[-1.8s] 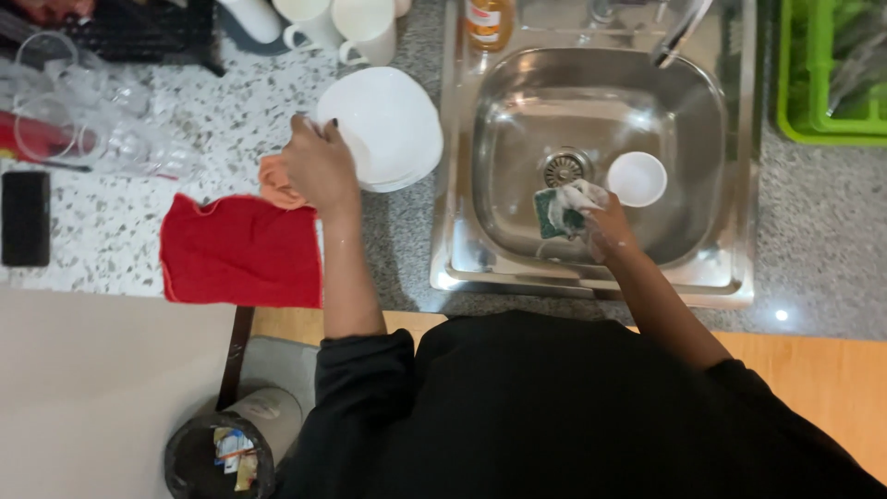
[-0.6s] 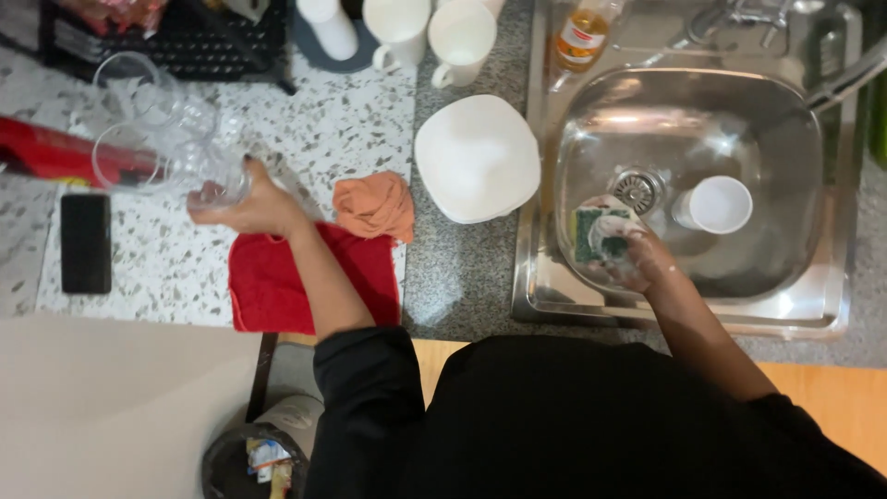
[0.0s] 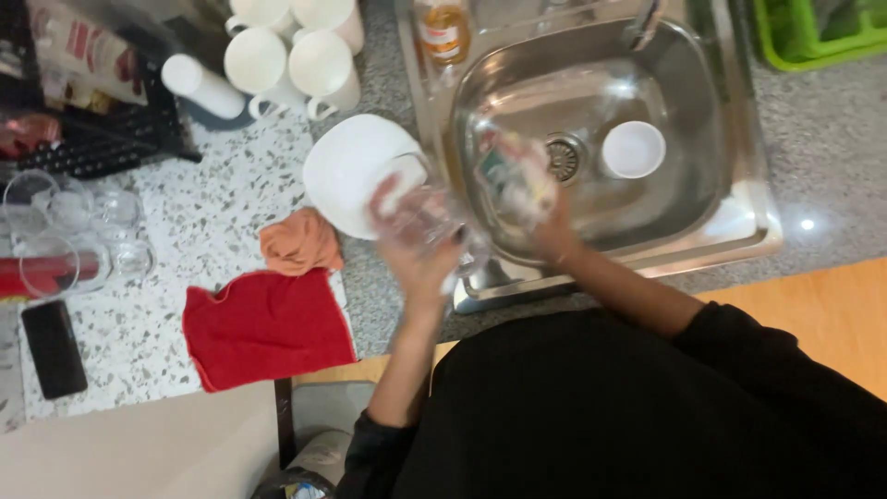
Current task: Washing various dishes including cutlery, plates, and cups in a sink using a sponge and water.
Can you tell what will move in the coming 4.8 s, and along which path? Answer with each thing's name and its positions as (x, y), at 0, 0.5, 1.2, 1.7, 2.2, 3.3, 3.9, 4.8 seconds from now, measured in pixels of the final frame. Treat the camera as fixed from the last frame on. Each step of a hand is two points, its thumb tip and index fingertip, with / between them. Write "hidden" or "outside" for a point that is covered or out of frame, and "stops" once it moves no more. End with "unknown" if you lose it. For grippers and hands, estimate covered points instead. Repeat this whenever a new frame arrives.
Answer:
green and yellow sponge: (507, 169) (558, 152) (557, 138) (540, 144) (523, 156) (573, 146) (557, 203) (602, 80)
clear drinking glass: (427, 225) (560, 222) (552, 202) (549, 210) (554, 216) (545, 211) (538, 203) (595, 92)
left hand: (414, 239)/(392, 187) (536, 207)/(548, 209) (552, 179)/(551, 192) (567, 192)/(540, 173) (562, 185)/(548, 184) (544, 181)/(555, 179) (514, 165)/(522, 171) (468, 203)/(473, 195)
right hand: (489, 197)/(492, 145) (550, 169)/(559, 145) (536, 163)/(539, 146) (529, 162)/(538, 150) (527, 165)/(526, 148) (559, 168)/(548, 144) (557, 241)/(557, 222) (599, 116)/(595, 109)

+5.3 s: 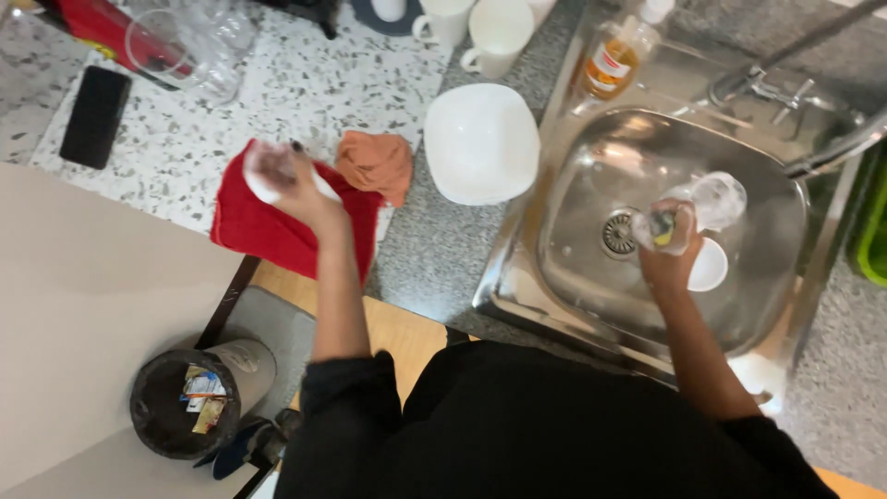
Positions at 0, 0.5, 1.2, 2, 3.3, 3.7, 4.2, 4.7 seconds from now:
green and yellow sponge: (661, 227) (605, 247) (613, 223) (687, 210) (644, 183) (657, 176) (647, 188) (654, 208)
tall clear drinking glass: (177, 58) (182, 66) (259, 204) (625, 261) (634, 184) (644, 178) stops
tall clear drinking glass: (215, 21) (215, 21) (215, 21) (215, 21) (215, 21) (215, 21) (201, 11) (172, 52)
left hand: (298, 147)/(264, 149) (236, 66)/(165, 87) (278, 182)/(263, 189) (627, 238)/(642, 243) (592, 260)/(607, 247) (311, 133)/(298, 140) (258, 24)/(168, 31) (225, 14)/(155, 11)
right hand: (642, 213)/(662, 204) (602, 235)/(610, 222) (626, 212)/(625, 198) (682, 210)/(681, 208) (617, 210)/(622, 196) (629, 193)/(642, 174) (634, 178)/(646, 168) (663, 196)/(661, 182)

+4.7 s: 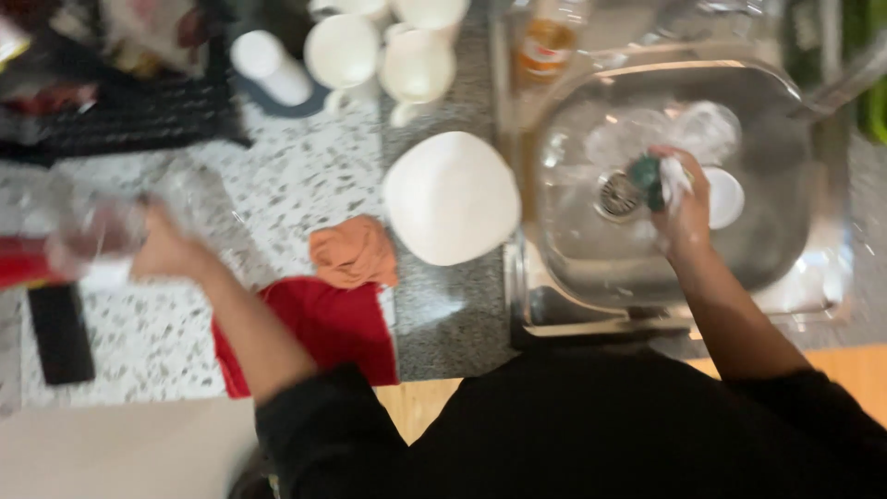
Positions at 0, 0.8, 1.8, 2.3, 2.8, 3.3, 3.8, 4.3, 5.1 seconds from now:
green and yellow sponge: (654, 182) (633, 214) (645, 226) (607, 224) (605, 184) (610, 180) (715, 192) (685, 195) (758, 181)
tall clear drinking glass: (104, 238) (668, 293) (641, 220) (619, 223) (613, 172) (613, 176) (620, 176) stops
white mug: (417, 69) (417, 69) (417, 69) (417, 69) (417, 69) (417, 69) (417, 69) (426, 78) (553, 158)
left hand: (136, 179)/(67, 221) (667, 258)/(662, 210) (615, 196)/(614, 203) (584, 217)/(575, 207) (600, 236)/(574, 207) (625, 249)/(640, 221) (404, 113)/(421, 92) (405, 102)/(413, 108) (539, 184)/(524, 174)
right hand: (659, 166)/(650, 152) (630, 214)/(637, 207) (634, 243)/(644, 232) (593, 250)/(596, 244) (596, 203)/(598, 209) (586, 209)/(584, 188) (717, 209)/(713, 190) (683, 199)/(681, 194) (743, 182)/(746, 155)

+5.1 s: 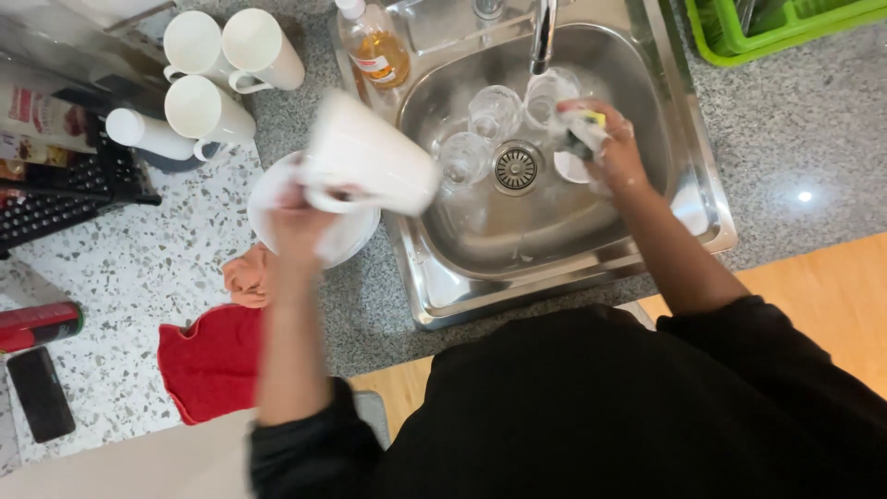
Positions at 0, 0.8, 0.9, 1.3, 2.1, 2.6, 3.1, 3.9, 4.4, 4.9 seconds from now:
green and yellow sponge: (582, 132) (560, 164) (543, 213) (520, 223) (537, 102) (538, 9) (542, 14) (533, 11) stops
white mug: (367, 157) (527, 192) (514, 201) (512, 206) (507, 170) (512, 122) (513, 118) (502, 119) (516, 131) (527, 149)
left hand: (358, 182)/(345, 177) (500, 182)/(515, 177) (493, 182)/(499, 176) (494, 170)/(495, 170) (467, 163)/(500, 153) (472, 116)/(516, 105) (482, 113)/(520, 100) (473, 117)/(513, 103) (484, 127)/(514, 122) (522, 141)/(498, 146)
right hand: (570, 136)/(563, 110) (556, 170)/(554, 164) (516, 218)/(516, 195) (490, 234)/(501, 216) (551, 86)/(554, 87) outside outside outside unknown

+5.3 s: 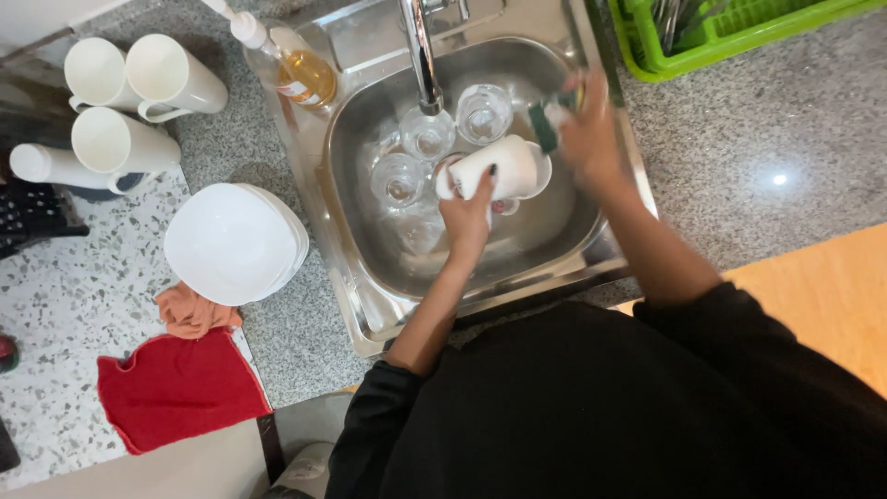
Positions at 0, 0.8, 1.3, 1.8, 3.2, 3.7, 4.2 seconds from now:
green and yellow sponge: (552, 119) (488, 210) (474, 218) (455, 228) (514, 163) (471, 214) (461, 234)
white mug: (492, 171) (472, 215) (469, 224) (452, 226) (435, 238) stops
white mug: (121, 144) (121, 144) (121, 144) (121, 144) (274, 315) (445, 247) (432, 231)
left hand: (489, 171)/(467, 162) (454, 199)/(471, 212) (435, 269)/(439, 274) (138, 205)/(108, 201) (190, 329)/(219, 275) (403, 220)/(418, 217) (401, 216)/(409, 217)
right hand: (561, 112)/(568, 87) (477, 248)/(482, 239) (473, 257)/(476, 244) (460, 254)/(453, 247) (512, 169)/(515, 163) (455, 205)/(445, 188) (449, 249)/(439, 233)

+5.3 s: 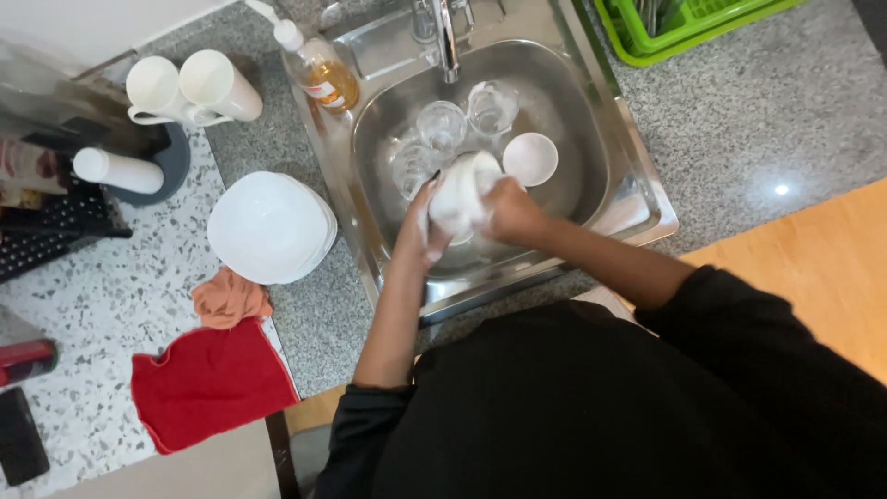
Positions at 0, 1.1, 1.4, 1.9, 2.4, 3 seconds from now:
green and yellow sponge: (484, 191) (539, 205) (526, 207) (514, 203) (507, 205) (459, 186)
white mug: (462, 194) (526, 206) (521, 210) (511, 200) (501, 200) hidden
white mug: (219, 86) (219, 86) (219, 86) (228, 80) (227, 82) (349, 178)
left hand: (441, 177)/(448, 176) (434, 207)/(442, 194) (231, 145)/(229, 125) (225, 100)/(226, 95) (251, 104)/(223, 100) (321, 217)/(312, 186)
right hand: (473, 225)/(490, 216) (522, 239)/(531, 224) (523, 234)/(526, 230) (515, 222)/(513, 224) (514, 228)/(495, 205) (455, 182)/(450, 171)

